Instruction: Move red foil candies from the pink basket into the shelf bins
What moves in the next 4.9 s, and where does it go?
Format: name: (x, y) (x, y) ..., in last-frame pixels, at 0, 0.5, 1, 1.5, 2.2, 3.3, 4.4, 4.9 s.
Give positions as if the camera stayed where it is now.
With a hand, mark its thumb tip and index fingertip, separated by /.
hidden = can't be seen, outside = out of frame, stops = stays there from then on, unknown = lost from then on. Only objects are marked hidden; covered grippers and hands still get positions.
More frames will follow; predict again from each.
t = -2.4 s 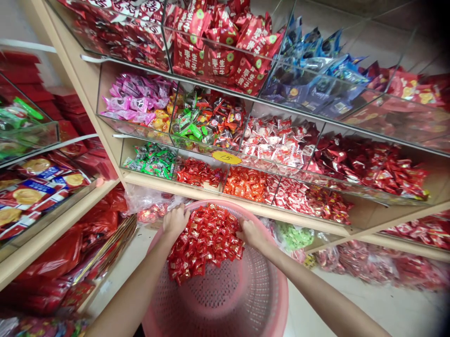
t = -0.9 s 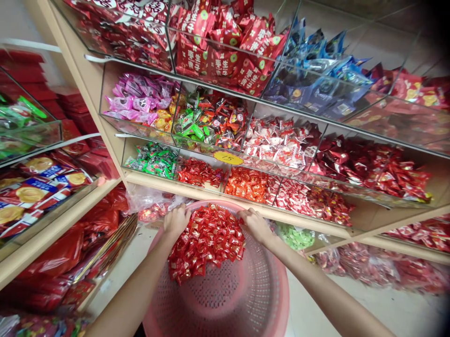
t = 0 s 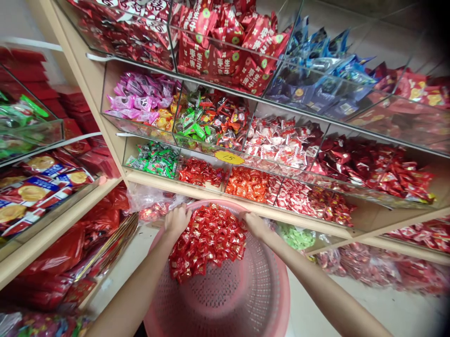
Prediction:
pink plastic basket: (217, 276) (216, 276) (216, 276) (217, 276) (216, 275) (217, 274) (207, 246) (208, 249)
handful of red foil candies: hidden hidden (244, 227) (243, 225) (243, 224) (231, 205) (191, 168) (198, 177)
right hand: (246, 222)/(240, 223) (251, 226)/(245, 225) (248, 228)/(244, 229) (245, 226)/(241, 221) (246, 222)/(244, 224) (226, 205)/(227, 202) (186, 163)/(190, 161) (193, 173)/(193, 176)

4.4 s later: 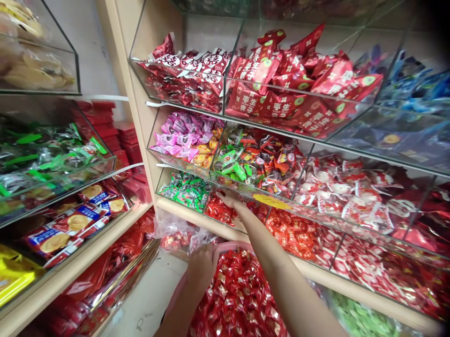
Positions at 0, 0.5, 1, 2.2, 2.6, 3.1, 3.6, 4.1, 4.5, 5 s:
pink plastic basket: (238, 314) (240, 320) (244, 325) (240, 329) (240, 334) outside outside outside outside outside
handful of red foil candies: (221, 198) (228, 209) (231, 210) hidden hidden hidden hidden hidden hidden hidden
handful of red foil candies: hidden hidden hidden hidden hidden (257, 245) (287, 284) (280, 279) (286, 275) (272, 265)
right hand: (217, 192)/(220, 189) (224, 205)/(223, 207) (225, 203)/(225, 206) (212, 214)/(216, 208) (210, 213)/(220, 211) (252, 252)/(257, 251) (287, 302)/(283, 295) (279, 296)/(276, 284) (283, 284)/(285, 279) (269, 271)/(273, 266)

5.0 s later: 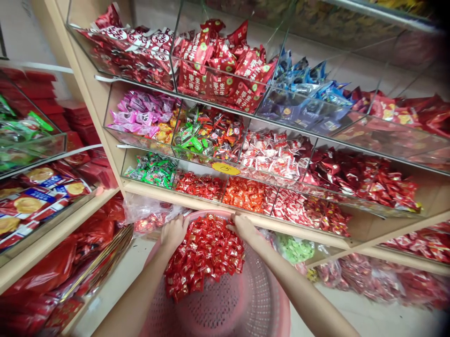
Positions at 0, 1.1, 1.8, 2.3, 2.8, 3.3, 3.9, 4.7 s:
handful of red foil candies: (231, 222) (200, 188) hidden hidden hidden hidden hidden hidden
handful of red foil candies: hidden hidden hidden hidden (214, 199) (241, 224) (241, 231) (240, 232)
right hand: (229, 227)/(232, 223) (200, 193)/(194, 189) (207, 194)/(202, 191) (208, 191)/(205, 192) (216, 204)/(217, 203) (241, 229)/(242, 230) (242, 233)/(243, 233) (240, 233)/(239, 232)

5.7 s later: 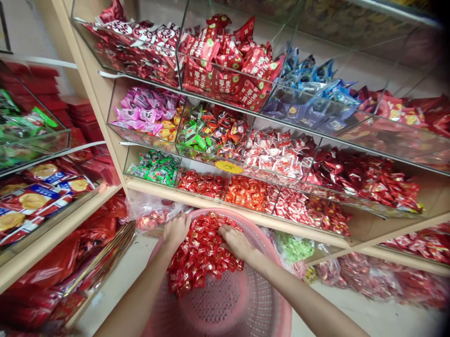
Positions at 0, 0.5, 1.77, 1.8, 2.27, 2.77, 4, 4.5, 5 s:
pink plastic basket: (216, 283) (216, 283) (213, 271) (213, 271) (213, 272) (215, 276) (218, 290) (218, 286) (217, 284)
handful of red foil candies: (224, 233) (226, 233) (209, 182) (209, 183) hidden hidden hidden hidden hidden
handful of red foil candies: hidden hidden hidden hidden hidden hidden (212, 275) (231, 230) (224, 214)
right hand: (225, 243)/(220, 236) (227, 238)/(223, 236) (211, 185)/(205, 180) (211, 184)/(205, 179) (204, 190)/(197, 188) (202, 188)/(202, 185) (213, 278)/(210, 283) (228, 236)/(229, 233) (223, 219)/(225, 214)

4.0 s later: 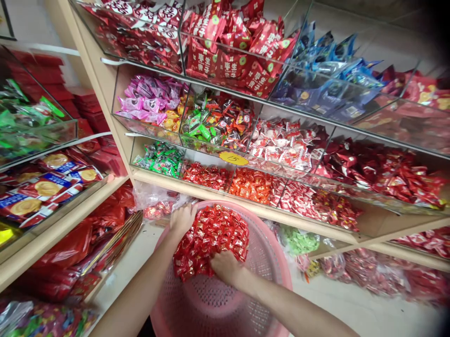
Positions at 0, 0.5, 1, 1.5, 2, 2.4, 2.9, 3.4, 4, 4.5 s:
pink plastic basket: (220, 276) (220, 273) (220, 271) (220, 272) (219, 272) (219, 272) (220, 269) (216, 265) (217, 255) (219, 250)
handful of red foil candies: (215, 263) (234, 221) (228, 206) (237, 216) (236, 220) (236, 220) (233, 195) (219, 176) (218, 176) (215, 179)
right hand: (216, 266)/(213, 270) (231, 227)/(232, 223) (227, 211)/(228, 206) (236, 222)/(233, 217) (237, 229)/(234, 224) (237, 225)/(233, 221) (227, 202)/(229, 199) (220, 175)/(218, 173) (217, 176)/(214, 174) (214, 179)/(211, 177)

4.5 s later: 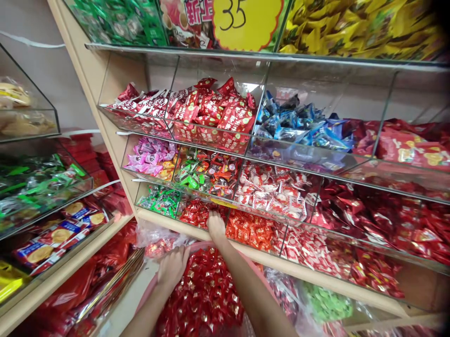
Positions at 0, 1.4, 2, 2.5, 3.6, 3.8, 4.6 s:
pink plastic basket: (211, 312) (204, 320) (205, 333) (201, 331) stops
left hand: (189, 248)/(184, 252) (183, 250)/(180, 252) (182, 251)/(178, 257) (181, 250)/(176, 253) stops
right hand: (213, 218)/(210, 215) (209, 226)/(210, 222) (225, 292)/(223, 289) (216, 307)/(214, 302) (221, 297)/(219, 295) (220, 300)/(218, 293) (218, 290)/(216, 293)

